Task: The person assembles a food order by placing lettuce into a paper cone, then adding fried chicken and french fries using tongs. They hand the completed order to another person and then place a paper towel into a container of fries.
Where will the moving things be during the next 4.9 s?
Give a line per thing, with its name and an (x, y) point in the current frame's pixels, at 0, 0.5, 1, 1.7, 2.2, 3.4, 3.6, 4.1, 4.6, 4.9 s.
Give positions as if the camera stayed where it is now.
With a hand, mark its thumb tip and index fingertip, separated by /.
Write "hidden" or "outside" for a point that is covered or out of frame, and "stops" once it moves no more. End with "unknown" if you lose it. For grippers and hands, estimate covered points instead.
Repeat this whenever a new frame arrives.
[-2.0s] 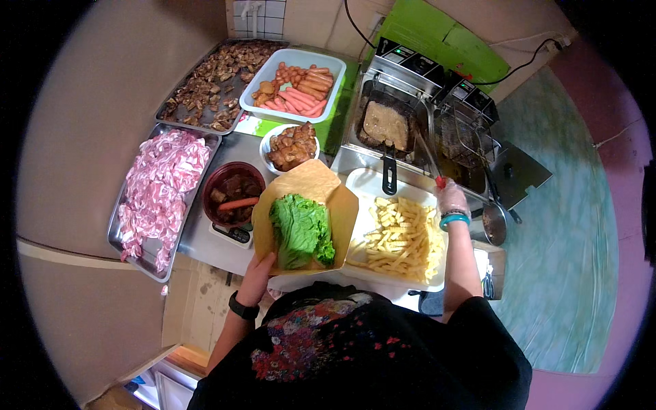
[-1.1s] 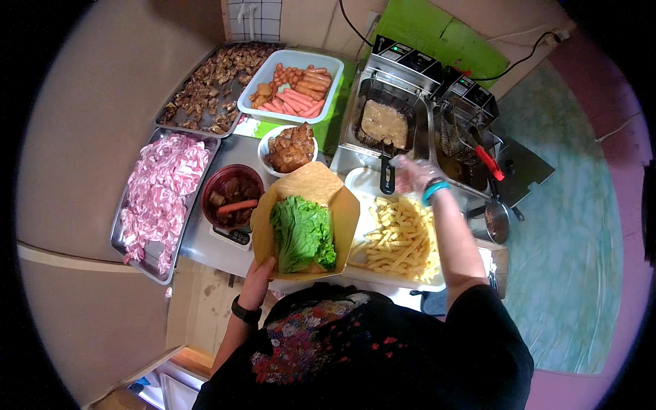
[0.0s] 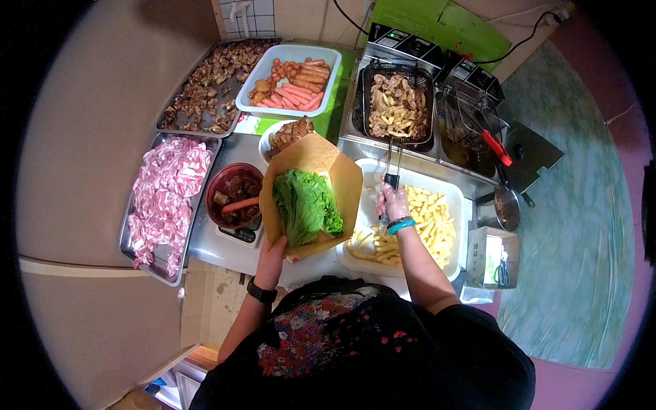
red-handled metal tongs: (488, 137) (488, 137) (488, 137) (480, 125) (469, 101) (412, 123) (431, 114) (422, 108) (420, 125) (411, 127)
wire fryer basket with black handle: (398, 102) (391, 115) (388, 114) stops
right hand: (385, 185)/(382, 180) (397, 157)/(389, 156) (393, 152)/(384, 151) (485, 143)/(494, 137) (486, 135)/(493, 131) (439, 139)/(442, 131) (465, 132)/(466, 122) (450, 124)/(454, 120) (448, 139)/(451, 134) (436, 142)/(438, 134)

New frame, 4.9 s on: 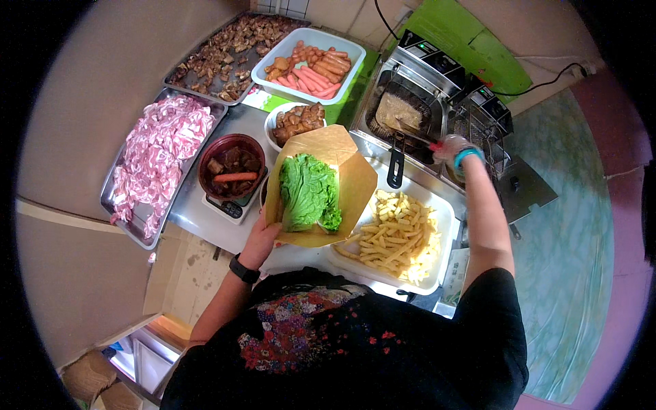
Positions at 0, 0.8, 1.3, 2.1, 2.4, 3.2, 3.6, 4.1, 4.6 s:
brown paper takeout box with lettuce: (319, 188) (318, 188) (319, 189) (321, 185) (318, 180) (318, 177) stops
red-handled metal tongs: (420, 137) (411, 130) (435, 127) (437, 141) (442, 148) (462, 141) (490, 156) (491, 165) (491, 165)
right hand: (441, 158)/(443, 151) (423, 147)/(430, 145) (450, 156)/(458, 154) (450, 170)/(455, 162) (456, 178)/(464, 168) (471, 175)/(478, 167) (501, 163)/(508, 166) (400, 158)/(390, 157) (390, 178)/(385, 178)

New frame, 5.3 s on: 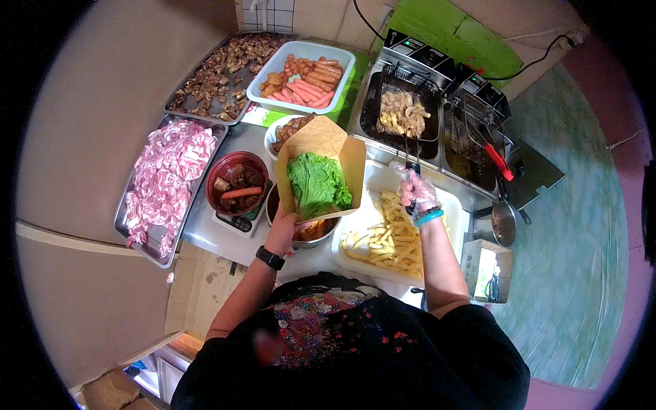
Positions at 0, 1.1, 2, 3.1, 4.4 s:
right hand: (413, 170)/(403, 170) (397, 191)/(391, 187) stops

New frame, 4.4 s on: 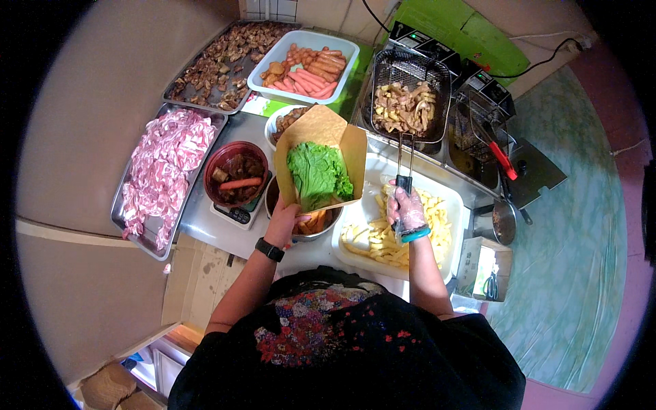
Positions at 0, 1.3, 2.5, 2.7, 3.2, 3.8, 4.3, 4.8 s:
wire fryer basket with black handle: (409, 98) (406, 107) (405, 105) (407, 107) (406, 102) (399, 104) (411, 91) (413, 66)
left hand: (299, 211)/(300, 186) (299, 209)/(299, 186) (298, 203)/(295, 177) (299, 201)/(296, 175) (297, 191)/(292, 171) (298, 190)/(292, 170) stops
right hand: (398, 187)/(393, 184) (415, 177)/(405, 174) (429, 177)/(416, 178) (427, 178)/(415, 176) (430, 176)/(418, 176) (425, 175)/(414, 176) (423, 180)/(412, 178) (420, 189)/(409, 181)

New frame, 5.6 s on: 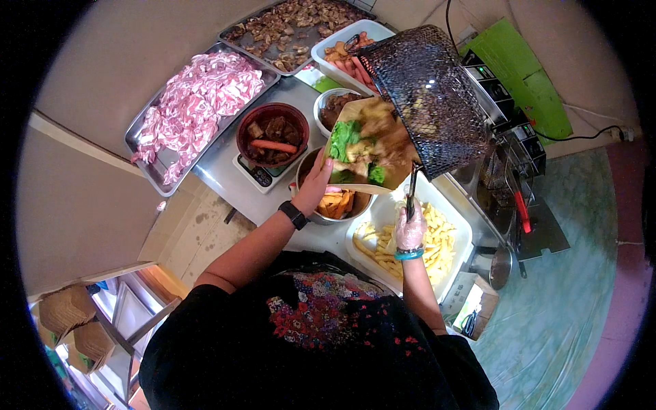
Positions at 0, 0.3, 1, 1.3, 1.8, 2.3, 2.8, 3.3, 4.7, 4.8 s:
brown paper takeout box with lettuce: (369, 147) (353, 155) (369, 139) (364, 137) stops
wire fryer basket with black handle: (425, 100) (394, 110) (476, 85) (494, 106) (475, 125) (460, 120) (460, 128) (453, 137) (447, 134) (447, 134)
red and yellow bowl: (273, 134) (273, 134) (273, 134) (273, 134) (273, 136) (259, 84) (461, 67) (486, 85) (274, 134) (274, 134)
left hand: (329, 160)/(331, 152) (337, 168)/(331, 153) (332, 154)/(328, 144) (326, 150)/(321, 138) (252, 150)/(247, 148) (230, 101)/(232, 98) (438, 46)/(442, 23) (457, 71)/(478, 52) (235, 181)/(239, 179) (237, 183)/(241, 181)
right hand: (405, 209)/(411, 197) (398, 211)/(404, 201) (411, 207)/(414, 194) (434, 203)/(434, 194) (440, 210)/(437, 198) (438, 202)/(435, 216) (451, 196)/(439, 183) (455, 188)/(441, 174) (408, 219)/(407, 201) (407, 217)/(406, 200)

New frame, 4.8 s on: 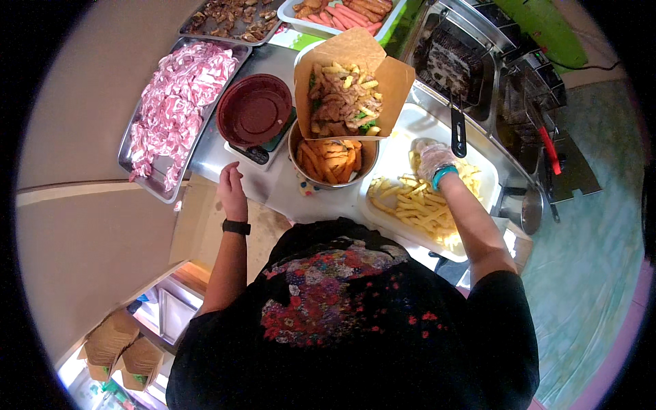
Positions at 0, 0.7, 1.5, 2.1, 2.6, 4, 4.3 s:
handful of french fries: hidden (420, 152) (475, 149) (448, 64) hidden hidden hidden
left hand: (234, 169)/(238, 166) (269, 152)/(272, 141) (313, 117)/(315, 111) (312, 123)/(314, 113) (312, 118)/(315, 112) (313, 120)/(315, 111) (315, 123)/(317, 112)
right hand: (424, 164)/(420, 146) (420, 161)/(417, 155) (484, 145)/(481, 135) (473, 72)/(481, 69) (386, 173)/(389, 146) (487, 71)/(497, 69) (464, 119)/(455, 121)

